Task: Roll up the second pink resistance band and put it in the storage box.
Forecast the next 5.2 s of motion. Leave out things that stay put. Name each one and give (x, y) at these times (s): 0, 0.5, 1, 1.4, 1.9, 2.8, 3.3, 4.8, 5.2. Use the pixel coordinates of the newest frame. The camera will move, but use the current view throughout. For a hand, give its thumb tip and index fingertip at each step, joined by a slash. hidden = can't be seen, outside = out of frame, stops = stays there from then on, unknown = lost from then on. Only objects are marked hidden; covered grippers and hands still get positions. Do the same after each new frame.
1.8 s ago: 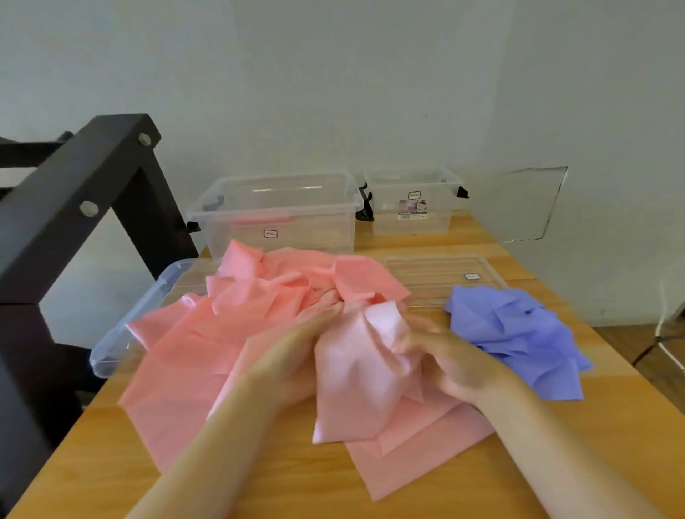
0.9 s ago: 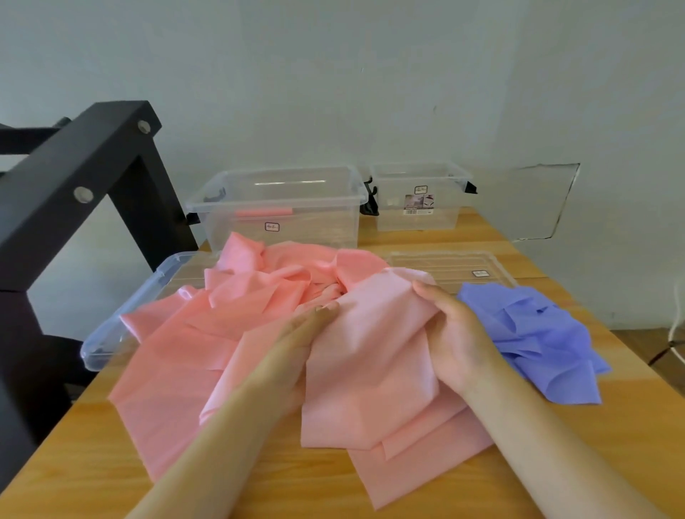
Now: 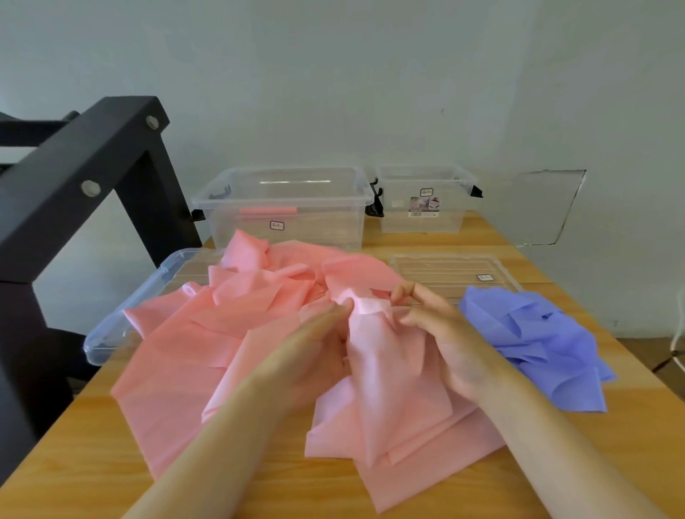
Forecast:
pink resistance band: (383, 380) (372, 391) (376, 375) (375, 380) (387, 376) (389, 382) (395, 357) (382, 363) (378, 358)
left hand: (355, 301)/(385, 308) (361, 302)/(381, 307) (358, 305)/(352, 315) (373, 332)/(355, 309) (369, 313)/(358, 302) (366, 308)/(367, 311) (346, 279)/(347, 295) (337, 279)/(357, 286) (343, 323)/(355, 293)
right hand: (394, 318)/(396, 310) (355, 331)/(367, 309) (390, 299)/(381, 294) (379, 308)/(387, 300) (413, 282)/(407, 300) (386, 295)/(390, 299) (436, 264)/(437, 278) (419, 296)/(384, 295) (431, 268)/(368, 282)

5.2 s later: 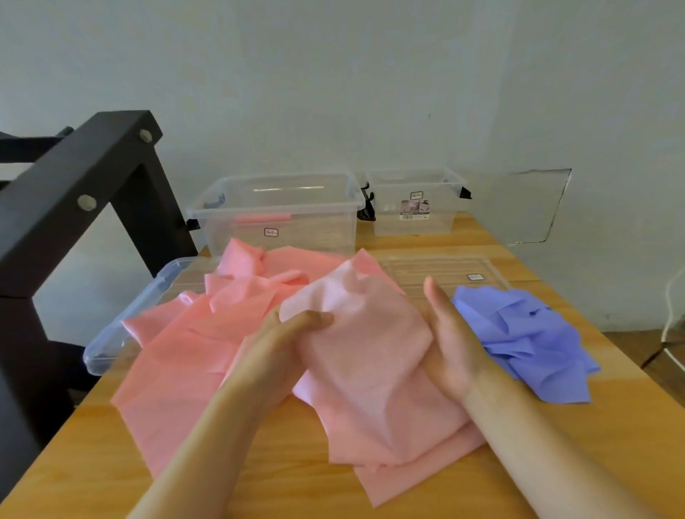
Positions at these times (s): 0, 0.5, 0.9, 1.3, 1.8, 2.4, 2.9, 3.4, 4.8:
pink resistance band: (369, 358) (369, 376) (360, 385) (369, 381) (378, 390) (370, 396) (373, 390) (369, 375) (361, 366)
left hand: (335, 327)/(347, 297) (316, 305)/(331, 312) (319, 305)/(320, 309) (291, 308)/(310, 322) (318, 335)/(311, 318) (308, 321)/(315, 339) (313, 332)/(318, 334) (305, 309)/(307, 308) (279, 313)/(304, 311)
right hand: (416, 272)/(358, 286) (370, 301)/(366, 295) (397, 308)/(386, 303) (425, 300)/(415, 311) (405, 339)/(401, 312) (395, 339)/(385, 339) (403, 326)/(400, 326) (413, 299)/(410, 304) (419, 296)/(406, 300)

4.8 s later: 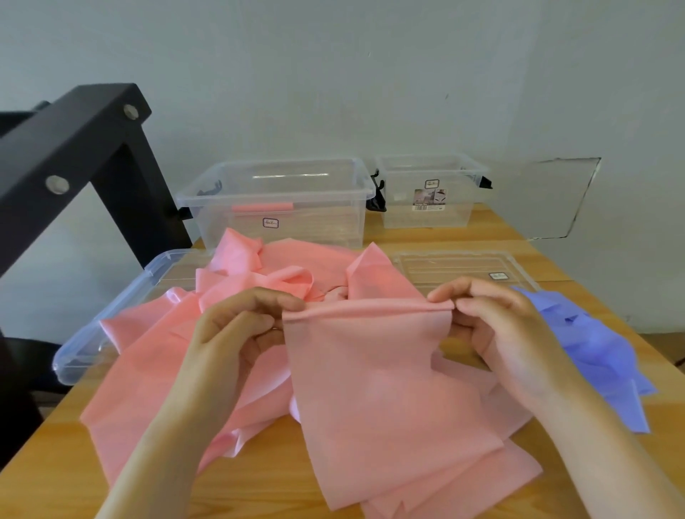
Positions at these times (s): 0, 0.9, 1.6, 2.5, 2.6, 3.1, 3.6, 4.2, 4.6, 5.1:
pink resistance band: (375, 385) (374, 381) (375, 374) (375, 368) (375, 369) (374, 367) stops
left hand: (275, 317)/(305, 317) (277, 307)/(308, 315) (297, 306)/(317, 303) (302, 310)/(313, 312) (310, 312)/(312, 305) (316, 317)/(311, 312) (315, 320)/(315, 302) (307, 307)/(311, 315) (309, 321)/(314, 317) (324, 318)/(315, 314)
right hand: (444, 299)/(430, 305) (444, 294)/(433, 304) (429, 301)/(434, 303) (420, 319)/(426, 300) (423, 311)/(426, 302) (429, 311)/(427, 300) (426, 305)/(425, 278) (420, 319)/(427, 304) (423, 305)/(422, 301) (418, 310)/(420, 296)

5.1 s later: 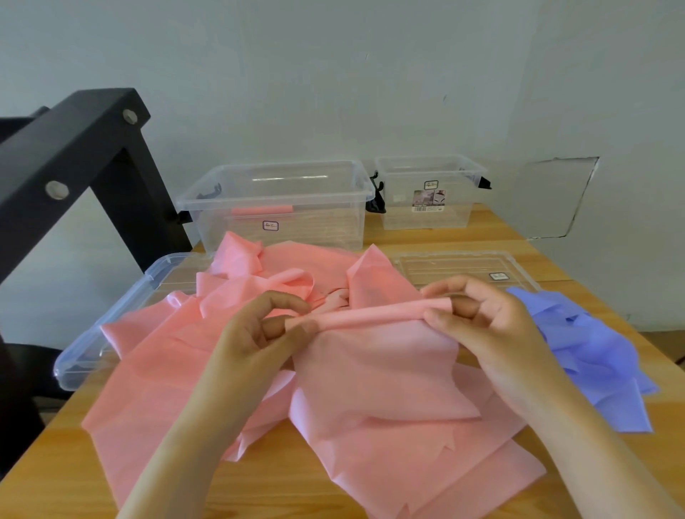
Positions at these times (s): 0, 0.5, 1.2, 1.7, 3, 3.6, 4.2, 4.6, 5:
pink resistance band: (377, 366) (375, 365) (382, 356) (383, 353) (382, 349) (379, 354) stops
left hand: (325, 321)/(316, 317) (319, 326)/(311, 321) (316, 307)/(332, 314) (318, 298)/(329, 301) (318, 313)/(330, 300) (321, 305)/(326, 298) (317, 308)/(334, 298) (316, 315)/(328, 295) (317, 313)/(332, 305)
right hand: (419, 312)/(421, 298) (432, 312)/(440, 301) (436, 289)/(450, 270) (438, 283)/(452, 286) (423, 306)/(415, 294) (410, 311)/(409, 294) (414, 306)/(411, 294) (409, 317)/(410, 297) (412, 317)/(419, 305)

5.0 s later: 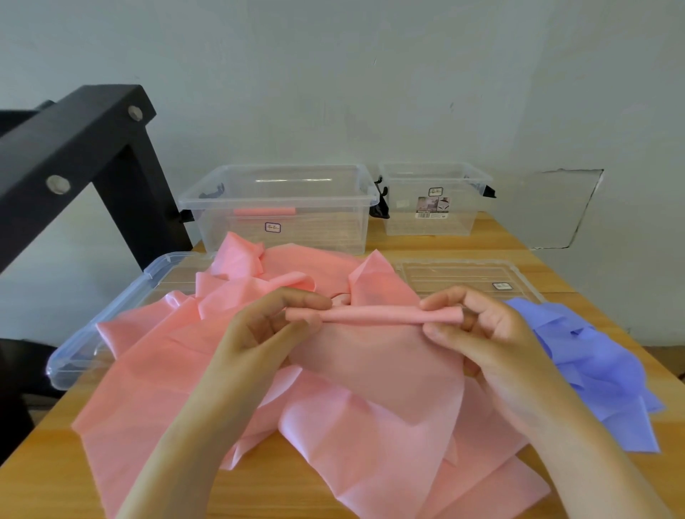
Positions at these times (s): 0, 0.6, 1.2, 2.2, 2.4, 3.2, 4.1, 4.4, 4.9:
left hand: (320, 319)/(335, 311) (318, 325)/(330, 314) (325, 312)/(328, 302) (326, 314)/(329, 290) (326, 304)/(331, 299) (316, 313)/(317, 305) (324, 314)/(313, 315) (334, 330)/(318, 305) (330, 313)/(314, 324)
right hand: (417, 327)/(424, 314) (410, 326)/(415, 309) (429, 320)/(415, 303) (417, 317)/(405, 308) (424, 319)/(405, 308) (434, 311)/(430, 297) (423, 318)/(425, 303) (419, 327)/(422, 301) (409, 324)/(419, 316)

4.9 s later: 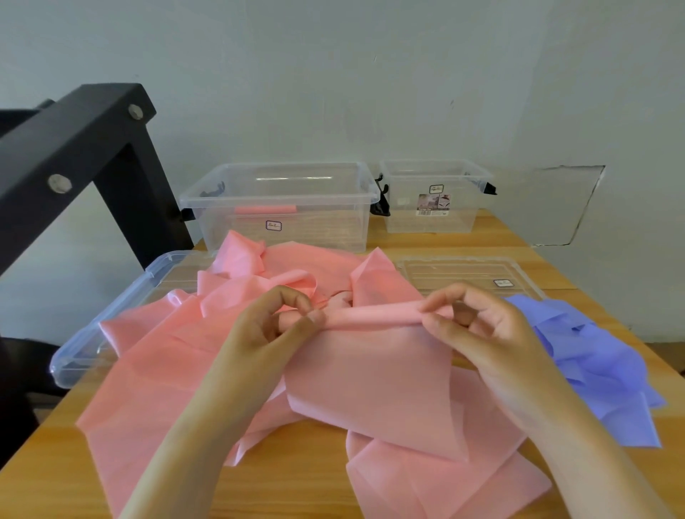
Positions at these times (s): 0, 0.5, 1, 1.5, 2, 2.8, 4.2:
pink resistance band: (372, 362) (376, 352) (378, 349) (382, 350) (381, 350) (383, 355) (390, 356)
left hand: (332, 310)/(317, 321) (339, 313)/(329, 310) (330, 324)/(330, 314) (338, 332)/(330, 319) (349, 342)/(339, 321) (347, 342)/(331, 315) (350, 321)/(337, 309)
right hand: (411, 320)/(421, 312) (417, 318)/(419, 294) (423, 314)/(419, 298) (417, 318)/(423, 314) (413, 325)/(415, 317) (399, 333)/(407, 311) (420, 313)/(429, 297)

